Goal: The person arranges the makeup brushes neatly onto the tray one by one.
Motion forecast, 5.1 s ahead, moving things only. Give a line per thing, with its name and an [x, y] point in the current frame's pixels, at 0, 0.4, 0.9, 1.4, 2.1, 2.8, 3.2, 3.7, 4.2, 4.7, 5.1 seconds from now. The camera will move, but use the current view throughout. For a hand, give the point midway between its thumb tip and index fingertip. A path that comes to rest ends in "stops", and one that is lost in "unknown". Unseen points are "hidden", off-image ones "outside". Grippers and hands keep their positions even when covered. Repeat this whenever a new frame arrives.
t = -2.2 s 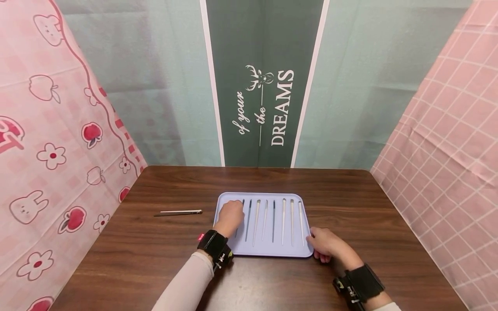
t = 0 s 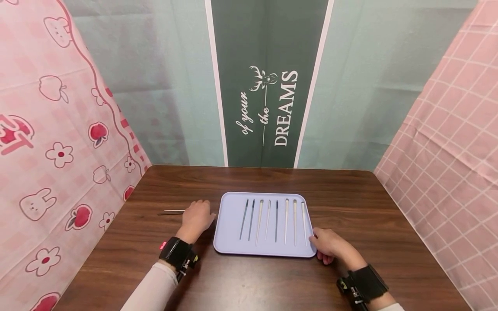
black makeup brush: [180, 213] [180, 213] [180, 213] [180, 213] [180, 213] [183, 214] [186, 214] [191, 216] [201, 216] [208, 218] [217, 217]
left hand: [214, 215] [202, 215] [192, 217] [188, 219] [189, 217] [192, 220] [193, 216] [199, 214] [209, 212] [215, 212] [221, 210]

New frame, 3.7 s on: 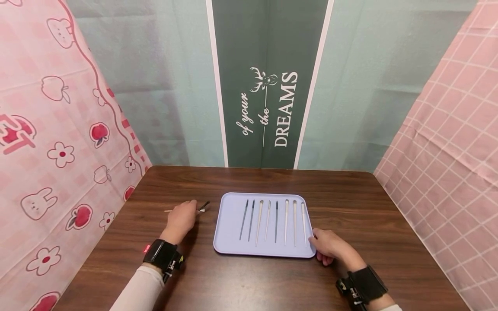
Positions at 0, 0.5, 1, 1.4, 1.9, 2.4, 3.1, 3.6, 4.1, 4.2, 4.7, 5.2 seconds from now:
black makeup brush: [191, 216] [201, 216] [207, 218] [217, 217] [226, 218] [231, 219] stops
left hand: [199, 214] [209, 212] [215, 212] [221, 210] [230, 210] [235, 211] [239, 211] [240, 211] [240, 210] [239, 211] [237, 210] [218, 206]

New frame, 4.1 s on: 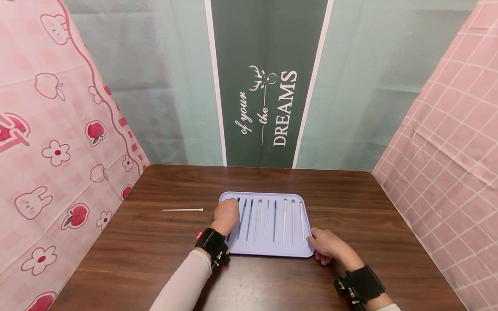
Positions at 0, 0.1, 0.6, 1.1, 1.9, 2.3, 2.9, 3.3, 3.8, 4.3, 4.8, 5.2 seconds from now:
white makeup brush: [183, 210] [183, 210] [183, 210] [183, 210] [183, 210] [183, 210] [183, 210] [182, 209] [183, 211] [186, 212] [189, 214] [195, 214]
left hand: [238, 210] [238, 210] [236, 209] [217, 205] [188, 207] [189, 208] [192, 209] [192, 212] [192, 212] [192, 209] [195, 210] [203, 208]

